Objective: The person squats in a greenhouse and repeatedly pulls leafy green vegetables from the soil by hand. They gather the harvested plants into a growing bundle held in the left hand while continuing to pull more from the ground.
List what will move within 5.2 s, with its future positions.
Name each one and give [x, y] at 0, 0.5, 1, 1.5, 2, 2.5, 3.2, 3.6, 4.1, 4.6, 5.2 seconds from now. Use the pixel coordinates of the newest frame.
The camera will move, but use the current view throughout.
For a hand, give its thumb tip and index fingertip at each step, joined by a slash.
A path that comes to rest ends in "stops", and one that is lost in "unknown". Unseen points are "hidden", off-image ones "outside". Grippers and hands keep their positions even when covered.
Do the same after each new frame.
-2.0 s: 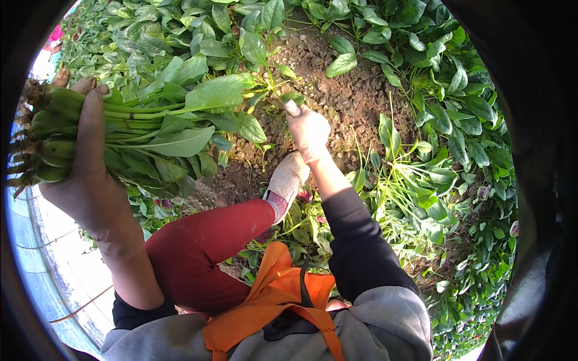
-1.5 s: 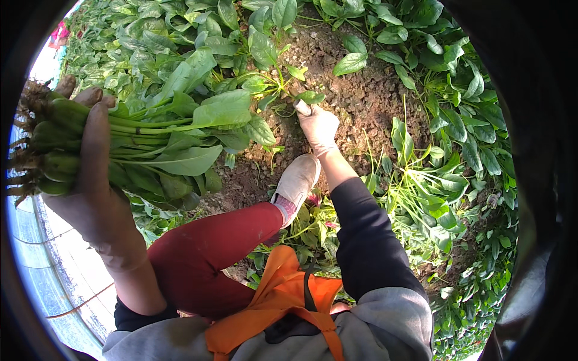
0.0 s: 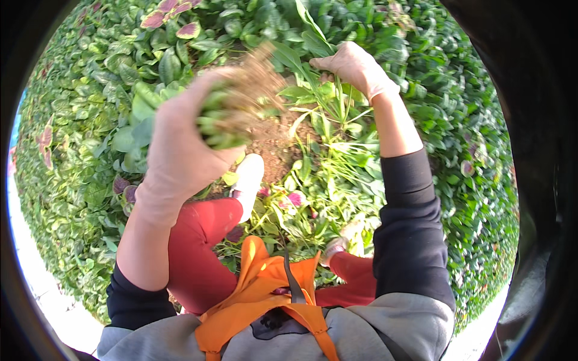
bundle of spinach with roots: [203, 113] [340, 203] [402, 267] [349, 274] [348, 229] [343, 179] [381, 258] [384, 253] [363, 199] [353, 206] [351, 209]
spinach plant: [312, 45] [507, 163] [408, 302] [416, 252] [399, 225] [473, 219] [439, 207] [437, 210] [405, 180] [393, 191] [393, 192]
spinach plant: [339, 104] [466, 234] [417, 337] [426, 298] [388, 251] [484, 205] [431, 247] [427, 245] [451, 218] [446, 236] [434, 255]
left hand: [243, 132]/[241, 81] [351, 229]/[387, 202] [397, 292]/[433, 264] [431, 276]/[479, 207] [393, 251]/[417, 203] [367, 190]/[379, 150] [392, 272]/[412, 229] [393, 269]/[417, 225] [389, 202]/[393, 171] [380, 207]/[389, 173] [378, 209]/[384, 175]
right hand: [313, 63]/[325, 73] [493, 177]/[483, 170] [453, 300]/[462, 278] unknown

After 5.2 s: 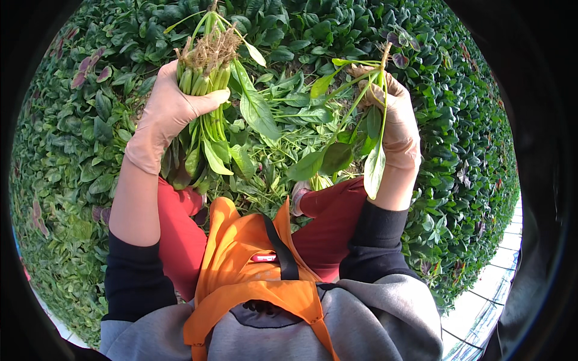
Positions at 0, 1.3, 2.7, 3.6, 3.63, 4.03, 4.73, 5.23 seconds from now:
bundle of spinach with roots: [204, 108] [197, 104] [242, 124] [227, 132] [227, 132] [231, 138] [229, 159] [228, 158]
spinach plant: [239, 77] [231, 65] [283, 67] [327, 88] [318, 88] [321, 98] [290, 93] [287, 84]
spinach plant: [357, 122] [371, 116] [323, 106] [354, 120] [349, 120] [335, 116] [305, 107] [309, 94]
left hand: [227, 95]/[221, 70] [217, 93]/[215, 62] [261, 143]/[278, 82] [241, 138]/[245, 99] [242, 140]/[247, 100] [252, 150]/[259, 104] [239, 174]/[247, 113] [239, 175]/[251, 120]
right hand: [368, 82]/[357, 71] [411, 76]/[393, 52] [294, 75]/[299, 61] [371, 53]/[345, 37] [364, 53]/[343, 39] [361, 59]/[329, 45] [346, 92]/[343, 95] [347, 64]/[338, 65]

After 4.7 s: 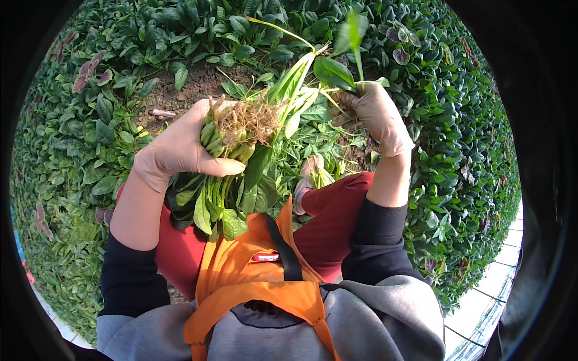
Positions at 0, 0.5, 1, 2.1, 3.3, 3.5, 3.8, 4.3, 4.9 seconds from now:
bundle of spinach with roots: [228, 158] [225, 157] [232, 162] [232, 124] [243, 115] [268, 160] [256, 181] [234, 152] [240, 149]
spinach plant: [303, 104] [305, 90] [312, 102] [293, 104] hidden hidden hidden hidden hidden
spinach plant: hidden hidden hidden hidden hidden [237, 96] [237, 96] [249, 89] [281, 44]
left hand: [237, 172]/[245, 112] [237, 173]/[248, 118] [244, 181]/[261, 137] [251, 105]/[255, 79] [286, 126]/[278, 77] [304, 180]/[308, 125] [298, 197]/[299, 154] [278, 146]/[267, 116] [276, 150]/[271, 119]
right hand: [345, 88]/[342, 91] [343, 59]/[335, 61] [323, 75]/[322, 43] [284, 64]/[271, 60] [330, 70]/[288, 40] [363, 44]/[332, 48] [272, 113]/[275, 115] [252, 101]/[252, 101] [326, 33]/[326, 26]

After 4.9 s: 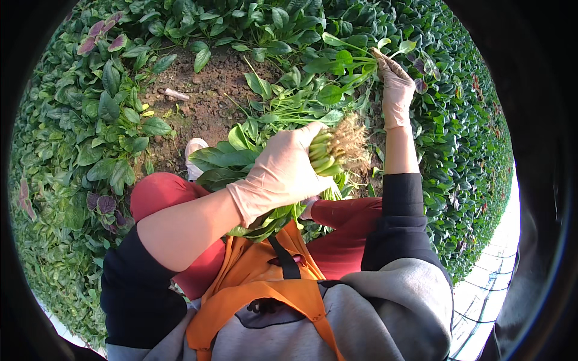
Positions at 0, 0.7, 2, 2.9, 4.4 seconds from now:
bundle of spinach with roots: [289, 162] [291, 127] [298, 134] [306, 132] [292, 175]
spinach plant: [348, 65] [382, 102] [411, 115] [366, 133] hidden
left hand: [327, 172]/[326, 139] [316, 134]/[319, 91] [323, 127]/[326, 101] [330, 125]/[333, 92] [331, 197]/[343, 154]
right hand: [379, 60]/[379, 53] [375, 99]/[378, 76] [449, 94]/[423, 64] [349, 106]/[337, 74] [306, 95]/[304, 90]

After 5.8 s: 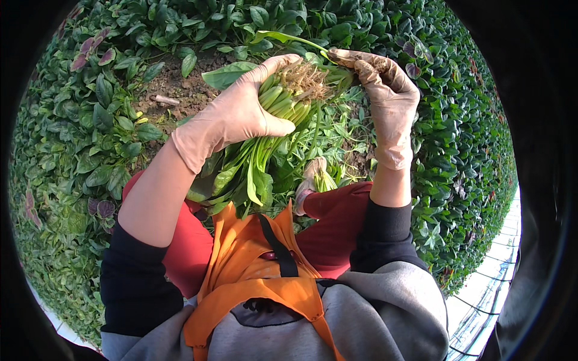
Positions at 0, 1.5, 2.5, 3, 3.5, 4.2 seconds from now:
bundle of spinach with roots: [266, 122] [264, 122] [269, 123] [278, 129] [278, 108] [290, 110]
spinach plant: [321, 77] [313, 83] [327, 83] [355, 83] [318, 100] hidden
left hand: [296, 128]/[302, 63] [296, 131]/[291, 89] [298, 130]/[287, 84] [305, 130]/[307, 95] [300, 98]/[293, 68] [316, 120]/[307, 67]
right hand: [352, 65]/[349, 54] [336, 73]/[339, 65] [348, 79]/[349, 74] [383, 58]/[365, 46] [313, 79]/[321, 49] [263, 140]/[329, 39]

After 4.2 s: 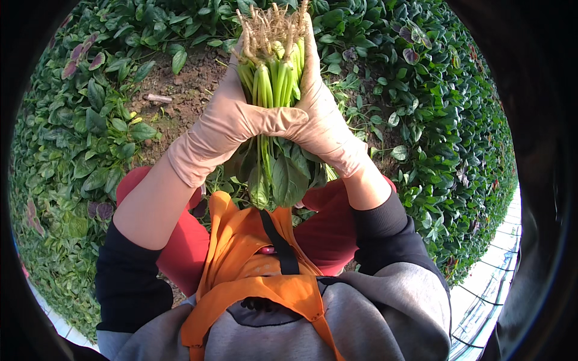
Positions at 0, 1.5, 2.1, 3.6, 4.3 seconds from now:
bundle of spinach with roots: [273, 99] [131, 81] [244, 134] [266, 135] [261, 133]
spinach plant: hidden [260, 94] [311, 63] [330, 89] [324, 99]
left hand: [300, 109]/[290, 53] [132, 41]/[119, 28] [273, 135]/[274, 78] [288, 144]/[295, 100] [285, 141]/[292, 94]
right hand: [245, 134]/[312, 21] [266, 107]/[264, 103] [358, 55]/[349, 40] [335, 73]/[337, 69] [338, 80]/[328, 67]

